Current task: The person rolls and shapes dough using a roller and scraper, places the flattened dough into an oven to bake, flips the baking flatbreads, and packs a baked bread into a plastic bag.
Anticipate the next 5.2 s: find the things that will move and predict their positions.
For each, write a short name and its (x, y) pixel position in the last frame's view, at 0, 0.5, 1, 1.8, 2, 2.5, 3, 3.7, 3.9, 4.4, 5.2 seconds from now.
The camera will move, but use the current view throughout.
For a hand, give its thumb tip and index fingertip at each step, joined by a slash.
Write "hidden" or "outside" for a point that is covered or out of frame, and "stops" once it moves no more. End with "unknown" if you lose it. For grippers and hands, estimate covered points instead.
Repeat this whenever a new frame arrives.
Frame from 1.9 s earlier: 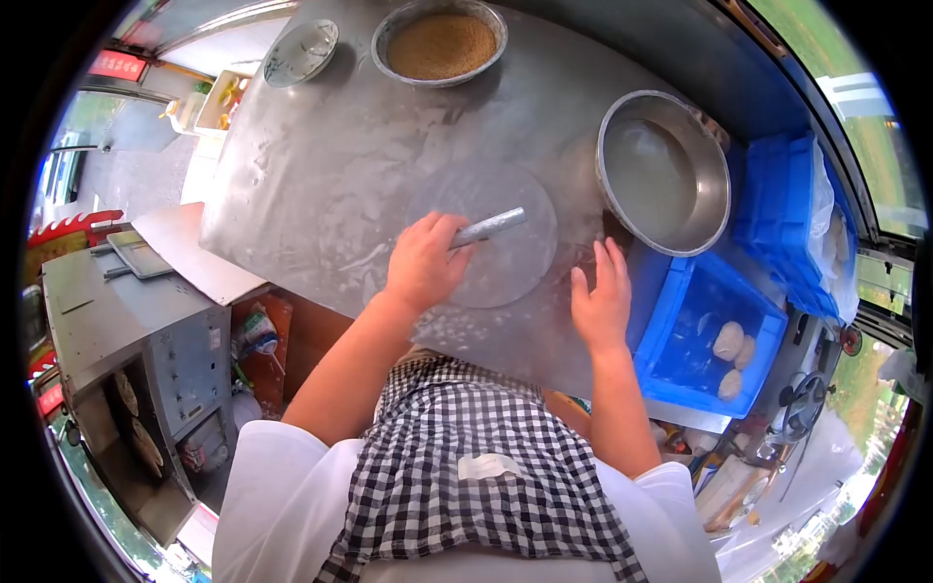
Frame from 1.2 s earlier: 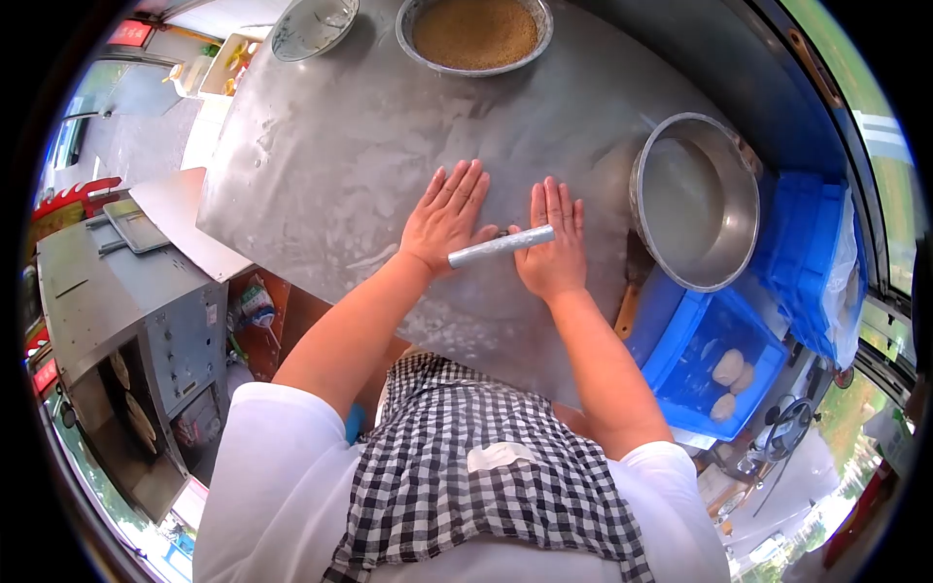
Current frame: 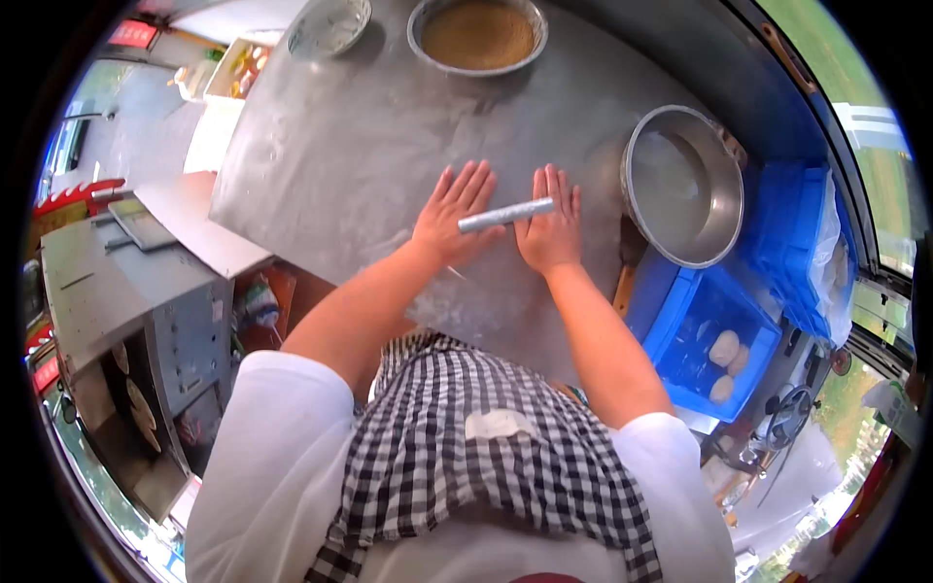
round metal dough press with handle: (503, 223) (500, 221) (499, 220) (497, 216) (492, 219) (440, 143) (351, 171) stops
flattened raw dough round: hidden hidden hidden hidden hidden (501, 226) (501, 226) (500, 223) (500, 223) (495, 222) (348, 325)
left hand: (500, 230)/(491, 175) (485, 233)/(477, 180) (436, 188)/(430, 154) (506, 222)/(493, 217) (503, 223)/(495, 217) (399, 125)/(385, 129) (332, 168)/(321, 154) (475, 240)/(469, 188) (475, 219)/(463, 171) (464, 213)/(457, 193) (350, 325)/(360, 280)
right hand: (519, 225)/(539, 185) (518, 215)/(543, 177) (519, 224)/(546, 189) (522, 225)/(543, 190) (563, 220)/(591, 190) (574, 226)/(590, 207) (547, 229)/(565, 224) (549, 232)/(553, 233) (549, 225)/(550, 223) (513, 220)/(512, 222) (357, 396)/(363, 377)

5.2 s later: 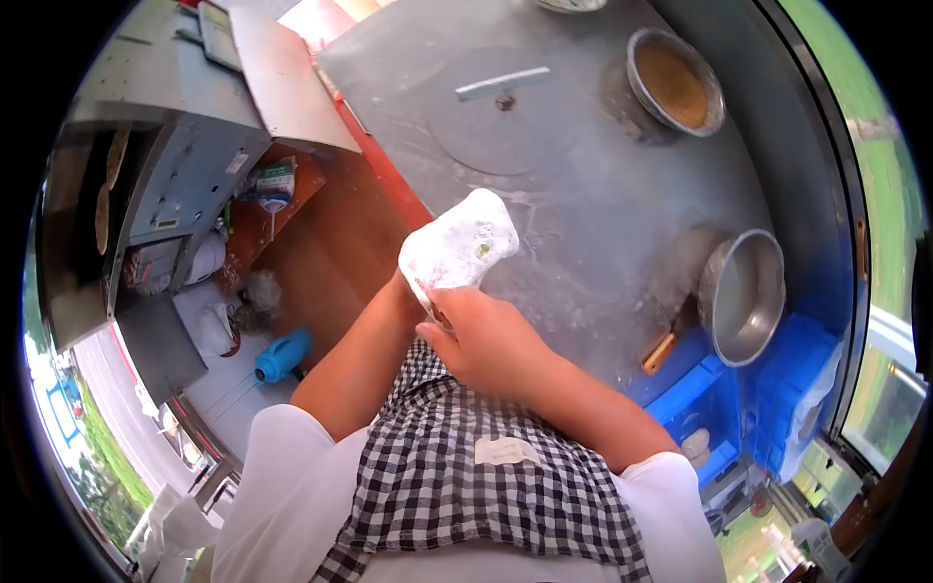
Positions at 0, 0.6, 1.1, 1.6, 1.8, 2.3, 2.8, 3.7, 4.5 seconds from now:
flattened raw dough round: (458, 248) (150, 255) (96, 258) (73, 256) (74, 242) (82, 244) (89, 241) (90, 239) (98, 232)
left hand: (460, 249)/(496, 211) (121, 249)/(127, 213) (79, 251)/(78, 238) (64, 244)/(64, 238) (67, 235)/(69, 234) (76, 247)/(74, 236) (92, 230)/(86, 218) (93, 224)/(85, 216) (90, 240)/(81, 240)
right hand: (430, 330)/(441, 312) (177, 336)/(172, 313) (124, 240)/(127, 233) (93, 235)/(95, 230) (89, 244)/(91, 237) (89, 235)/(91, 228) (94, 224)/(97, 217) (91, 235)/(94, 227) (93, 243)/(96, 235)

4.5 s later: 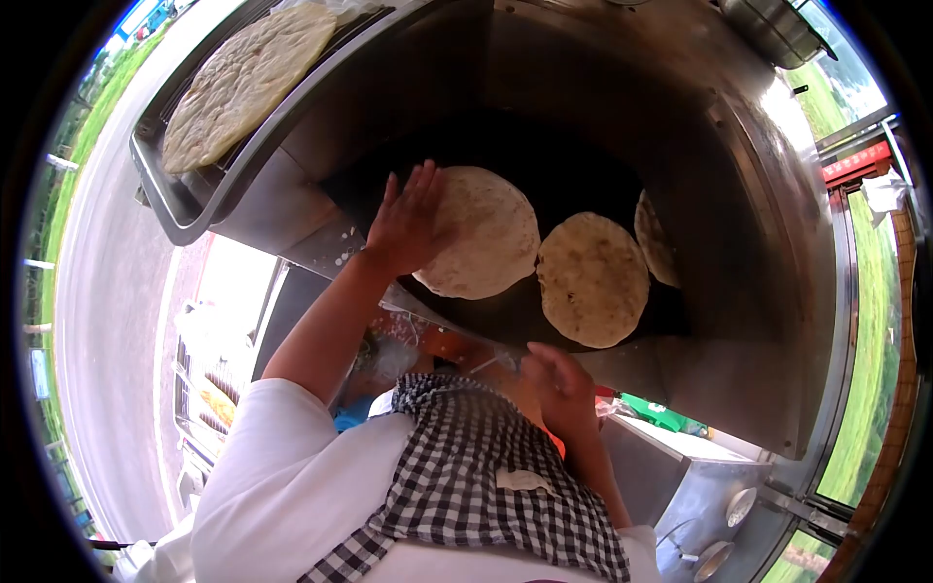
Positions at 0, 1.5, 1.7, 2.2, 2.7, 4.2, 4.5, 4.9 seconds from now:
flattened raw dough round: (472, 233) (481, 251) (482, 251) (492, 257) (503, 260) (529, 263) (533, 264) (537, 268)
left hand: (457, 226)/(438, 172) (441, 321)/(445, 261) (443, 350)/(464, 299) (471, 271)/(471, 214) (522, 249)/(527, 196) (461, 311)/(484, 258) (462, 320)/(485, 267) (486, 335)/(510, 285)
right hand: (529, 365)/(533, 346) (473, 336)/(496, 295) (468, 349)/(494, 303) (467, 344)/(494, 303) (485, 338)/(512, 303) (519, 344)/(558, 313) (522, 348)/(560, 319) (543, 348)/(579, 324)

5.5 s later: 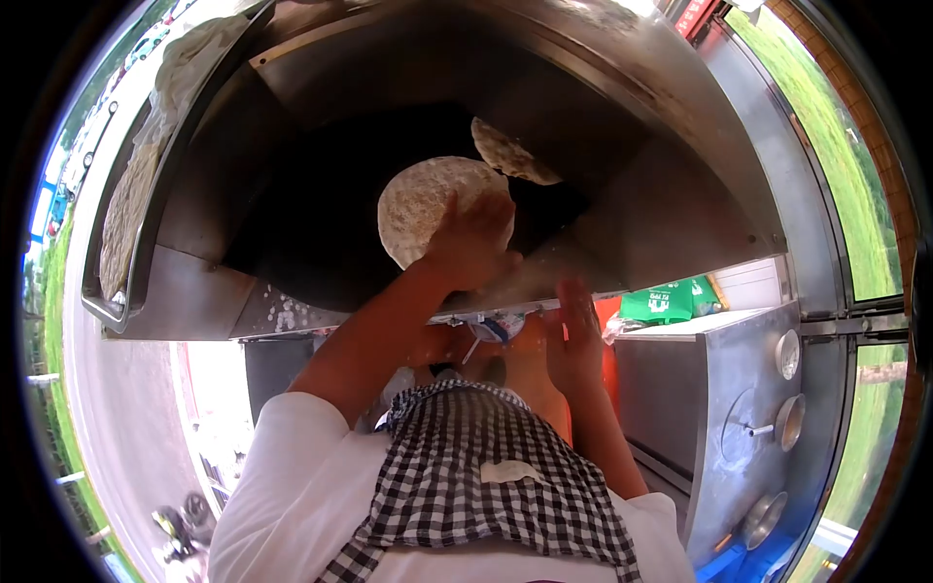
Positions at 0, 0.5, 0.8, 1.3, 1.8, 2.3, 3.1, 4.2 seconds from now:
flattened raw dough round: (445, 213) (450, 212) (453, 210) (482, 185) stops
left hand: (518, 257)/(511, 204) (507, 293)/(500, 238) (500, 303)/(486, 248) (443, 303)/(419, 256) (429, 393)/(417, 349) (540, 436)/(536, 400) (656, 492)/(675, 478) (698, 527)/(709, 509)
right hand: (551, 316)/(561, 286) (581, 333)/(582, 312) (577, 343)/(575, 321) (552, 377)/(553, 358) (552, 427)/(556, 404) (669, 479)/(676, 461) (681, 563)/(688, 556) (713, 554)/(717, 547)

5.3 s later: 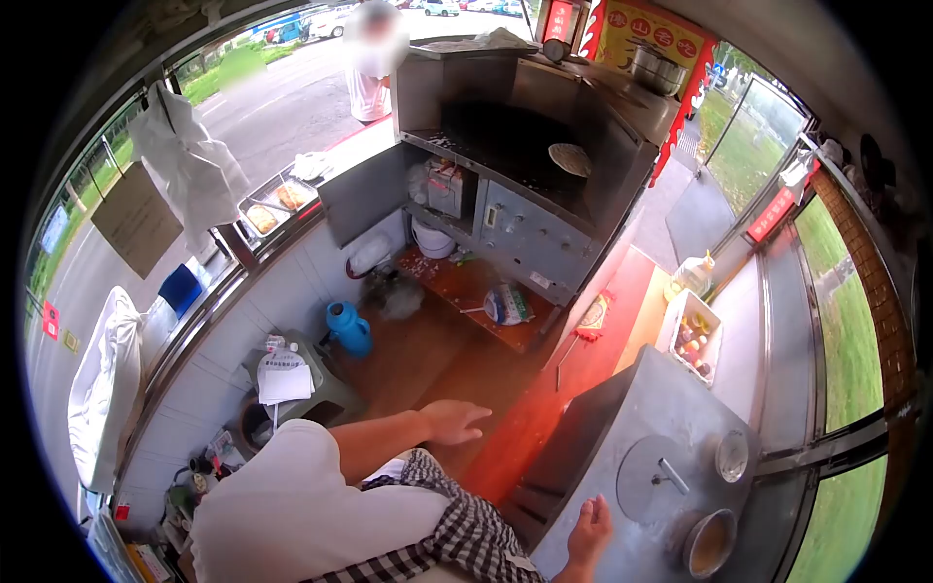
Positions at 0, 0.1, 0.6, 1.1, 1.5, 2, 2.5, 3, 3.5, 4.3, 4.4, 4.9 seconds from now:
left hand: (478, 436)/(488, 413) (474, 434)/(485, 410) (428, 413)/(440, 393) (399, 404)/(415, 385) (416, 431)/(431, 409) (457, 505)/(476, 484) (462, 520)/(486, 506) (470, 526)/(492, 519) outside/(540, 580) outside/(583, 580) outside outside
right hand: (588, 505)/(598, 497) (582, 506)/(592, 497) (531, 482)/(546, 474) (485, 487)/(503, 480) (503, 520)/(522, 513) outside outside outside outside outside outside outside

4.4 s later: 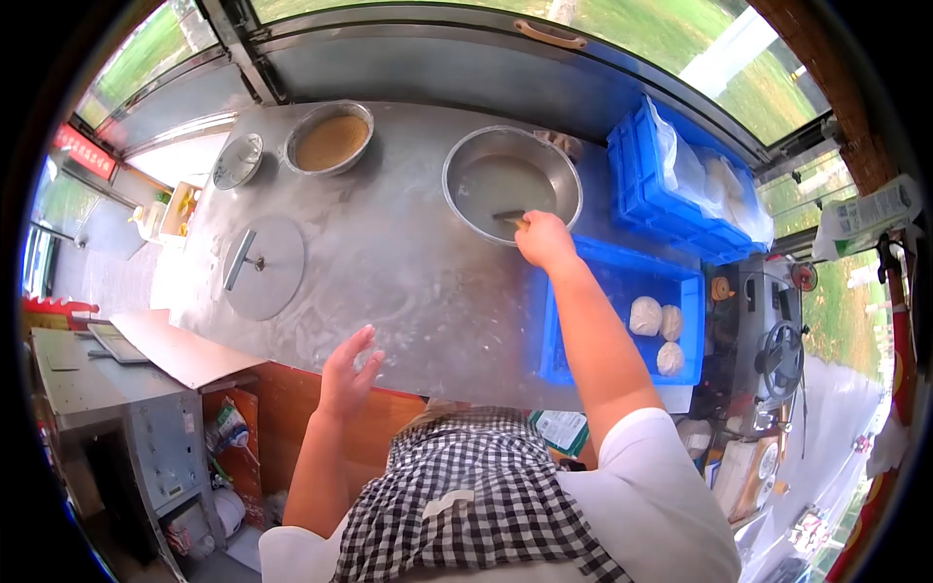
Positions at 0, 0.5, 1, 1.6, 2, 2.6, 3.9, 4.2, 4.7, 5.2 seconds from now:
scraper with wooden handle: (516, 220) (605, 250) (692, 335) (692, 331) (685, 324) (681, 321) (650, 318) (656, 297) (595, 237) (551, 199)
white dough ball: (644, 316) (644, 316) (644, 316) (650, 312) (649, 313) (651, 313) (613, 309) (577, 267) (501, 209) (495, 205)
left hand: (378, 356)/(368, 329) (531, 324)/(529, 294) (660, 331)/(668, 309) (658, 332)/(668, 320) (655, 330)/(668, 318) (650, 319)/(662, 302) (648, 303)/(624, 293) (595, 247)/(594, 244) (508, 215)/(514, 190) (488, 194)/(485, 176)
right hand: (525, 230)/(526, 220) (647, 266)/(635, 262) (719, 341)/(715, 340) (718, 327)/(719, 327) (710, 320)/(714, 319) (703, 314)/(707, 314) (688, 312)/(687, 313) (697, 297)/(697, 296) (636, 230)/(631, 236) (567, 178)/(573, 183)

